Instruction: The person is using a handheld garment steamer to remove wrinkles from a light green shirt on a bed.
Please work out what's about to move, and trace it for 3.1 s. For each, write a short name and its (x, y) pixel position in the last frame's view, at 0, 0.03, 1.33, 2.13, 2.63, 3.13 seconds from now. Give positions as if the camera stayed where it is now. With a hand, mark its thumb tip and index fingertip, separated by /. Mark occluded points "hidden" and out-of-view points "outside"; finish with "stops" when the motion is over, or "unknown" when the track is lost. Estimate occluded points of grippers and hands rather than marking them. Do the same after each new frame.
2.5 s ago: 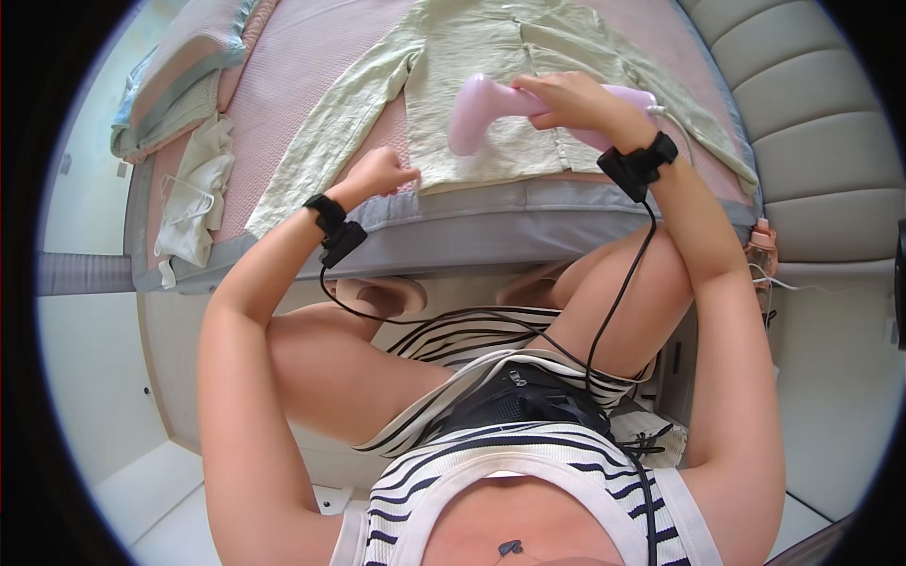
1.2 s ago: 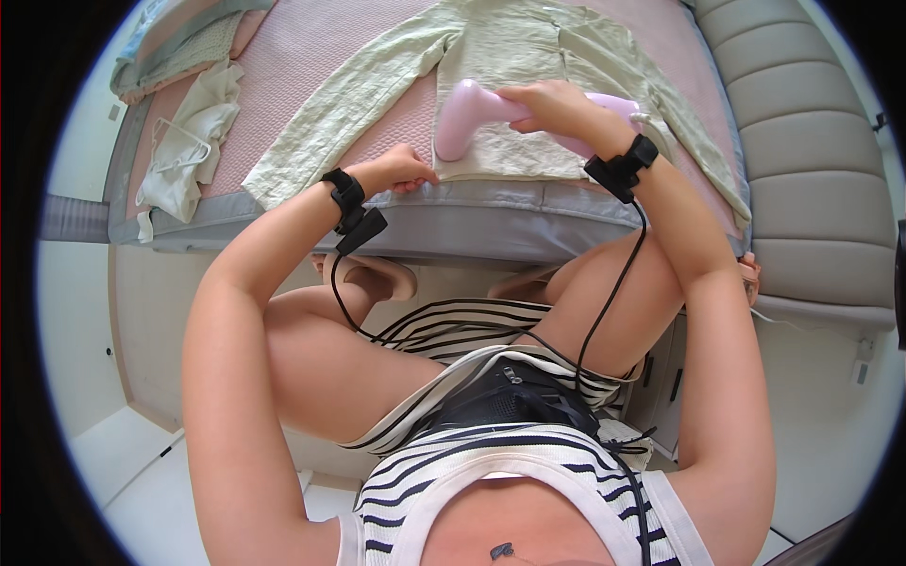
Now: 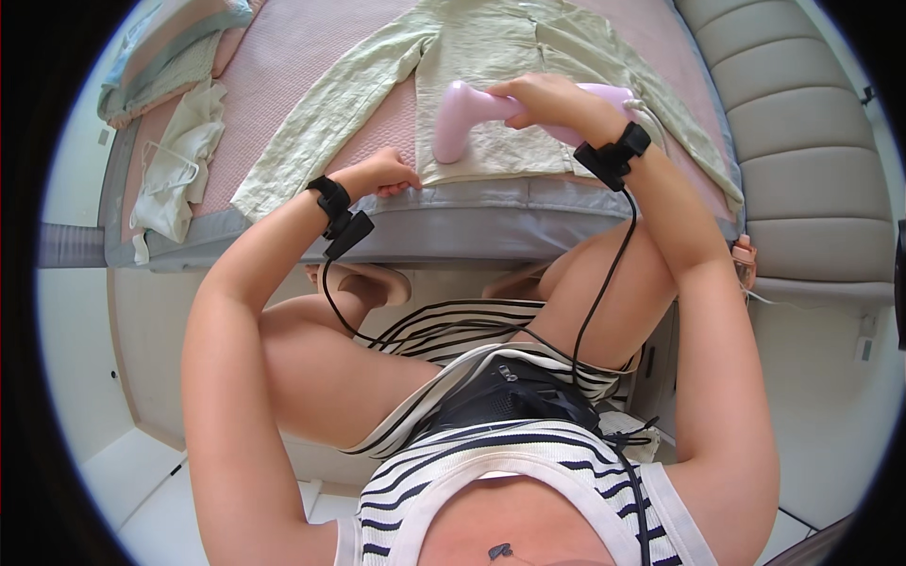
pink handheld garment steamer: (515, 109) (515, 110) (545, 109) (553, 110) (573, 110) (571, 111)
left hand: (419, 185)/(403, 185) (418, 185)/(403, 185) (425, 164)/(408, 165) (423, 160)/(404, 161) (422, 159)/(405, 160) (427, 150)/(404, 160)
right hand: (516, 122)/(493, 97) (518, 122)/(494, 98) (547, 121)/(534, 103) (556, 120)/(544, 103) (563, 105)/(555, 103) (566, 111)/(554, 104)

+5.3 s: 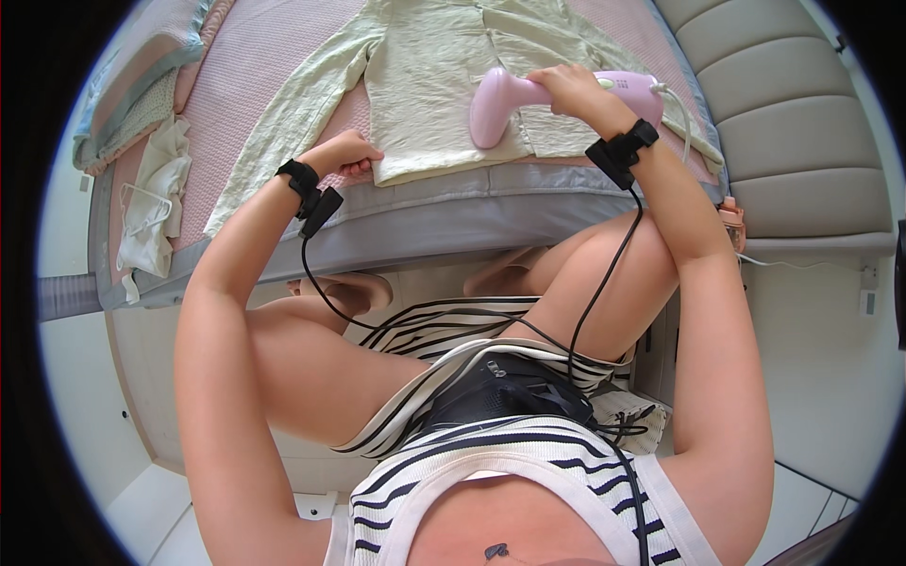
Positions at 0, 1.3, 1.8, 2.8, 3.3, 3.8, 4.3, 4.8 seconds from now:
pink handheld garment steamer: (552, 95) (555, 93) (562, 90) stops
right hand: (554, 101)/(531, 81) (557, 94)/(539, 82) (564, 90)/(545, 80) (568, 96)/(551, 83) (574, 96)/(554, 80) (574, 94)/(557, 83) (572, 92)/(555, 83) (570, 87)/(556, 84)

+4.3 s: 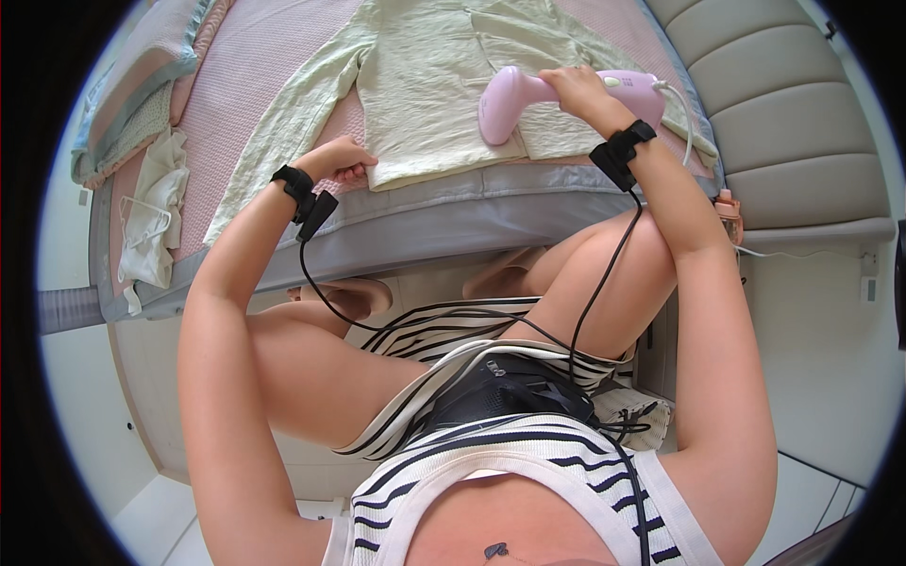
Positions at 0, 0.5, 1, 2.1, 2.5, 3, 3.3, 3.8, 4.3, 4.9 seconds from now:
pink handheld garment steamer: (559, 92) (558, 90) (559, 91) (495, 97) (452, 114) (449, 116) (451, 118) (465, 115) stops
light green long-sleeved shirt: (449, 62) (449, 63) hidden (437, 63) (431, 73) stops
right hand: (562, 91)/(544, 82) (559, 86)/(546, 84) (558, 87)/(547, 85) (496, 103)/(482, 89) (441, 131)/(432, 108) (444, 131)/(431, 113) (447, 133)/(432, 118) (464, 131)/(449, 113) stops

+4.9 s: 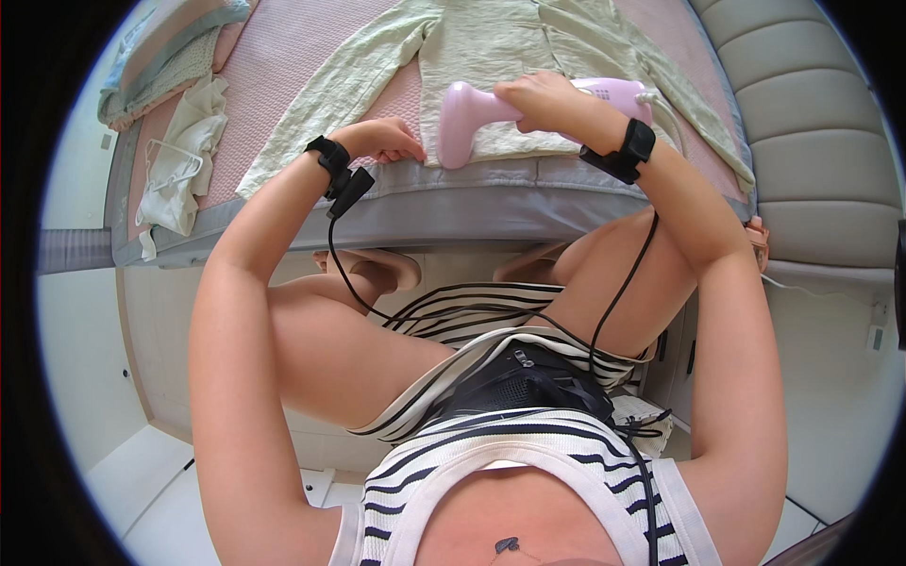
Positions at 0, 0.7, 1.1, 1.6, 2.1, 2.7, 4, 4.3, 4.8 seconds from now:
pink handheld garment steamer: (529, 106) (541, 109) (538, 108) (551, 106) (551, 107) (566, 108) (582, 115) (579, 113) (589, 113)
right hand: (527, 119)/(513, 102) (536, 123)/(518, 105) (532, 118)/(515, 103) (547, 119)/(526, 100) (543, 116)/(523, 100) (562, 117)/(544, 102) (576, 121)/(560, 109) (569, 114)/(558, 107) (582, 120)/(566, 103)

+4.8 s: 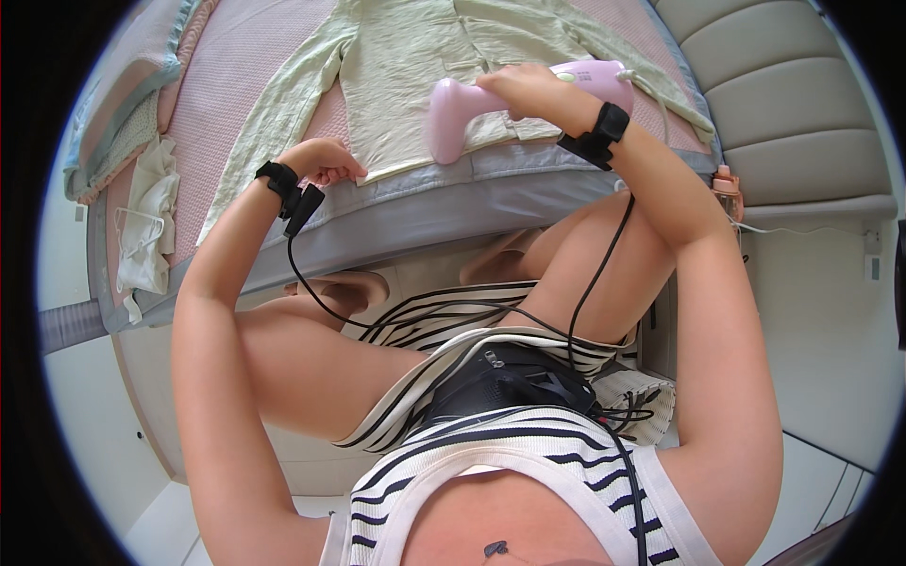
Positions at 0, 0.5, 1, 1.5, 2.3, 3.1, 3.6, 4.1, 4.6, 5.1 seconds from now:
pink handheld garment steamer: (517, 95) (517, 94) (534, 95) (532, 94) (550, 94) (551, 94) (565, 94) (555, 85) (521, 89) outside
light green long-sleeved shirt: (433, 57) (432, 58) (433, 57) (431, 56) (432, 53) (432, 53) (432, 53) (421, 57) (422, 57) (413, 61)
left hand: (365, 174)/(350, 181) (363, 174)/(348, 181) (361, 174)/(346, 180) (359, 174)/(345, 181) (359, 173)/(344, 180) (359, 174)/(344, 182) (359, 174)/(344, 182) (337, 112)/(322, 117) (310, 112)/(310, 108) (310, 91)/(316, 79)
right hand: (511, 104)/(490, 91) (507, 100)/(496, 95) (531, 100)/(510, 89) (531, 100)/(510, 91) (545, 96)/(526, 89) (548, 97)/(524, 87) (556, 92)/(537, 86) (563, 99)/(543, 74) (524, 101)/(508, 82) (529, 9)/outside

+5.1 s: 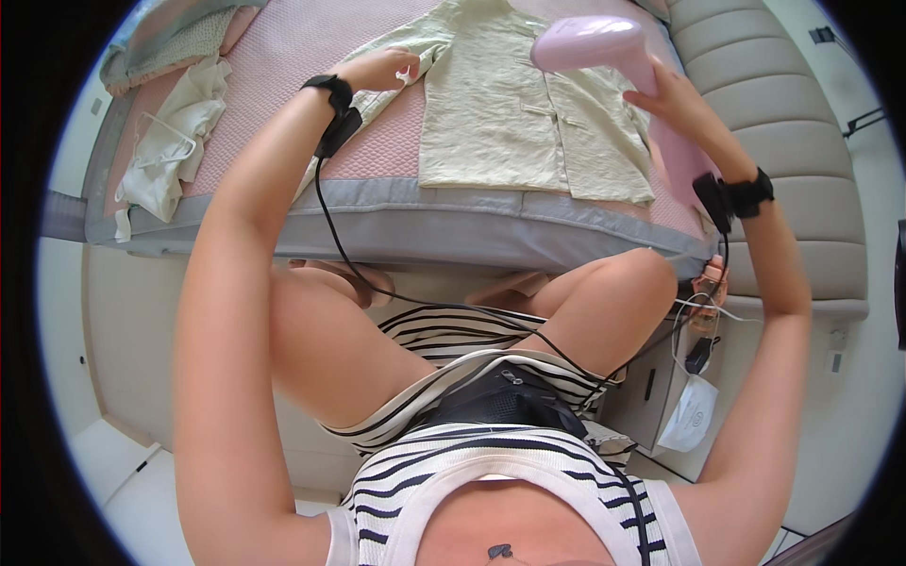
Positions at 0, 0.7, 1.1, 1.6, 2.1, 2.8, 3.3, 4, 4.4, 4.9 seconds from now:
pink handheld garment steamer: (646, 88) (521, 234) (516, 234) (517, 236) (517, 236) (521, 235) (535, 230) (522, 222) stops
left hand: (400, 79)/(409, 71) (403, 82)/(413, 76) (435, 97)/(448, 88) (426, 126)/(438, 88) (424, 127)/(436, 86) (418, 123)/(446, 94) (431, 136)/(449, 99) (428, 117)/(444, 87) (421, 116)/(441, 90) (417, 149)/(408, 140)
right hand: (630, 92)/(639, 65) (495, 216)/(516, 204) (487, 209)/(510, 204) (488, 216)/(517, 206) (484, 215)/(512, 203) (489, 214)/(516, 203) (503, 204)/(529, 198) (493, 200)/(518, 190) (490, 213)/(516, 201) (493, 208)/(519, 195)

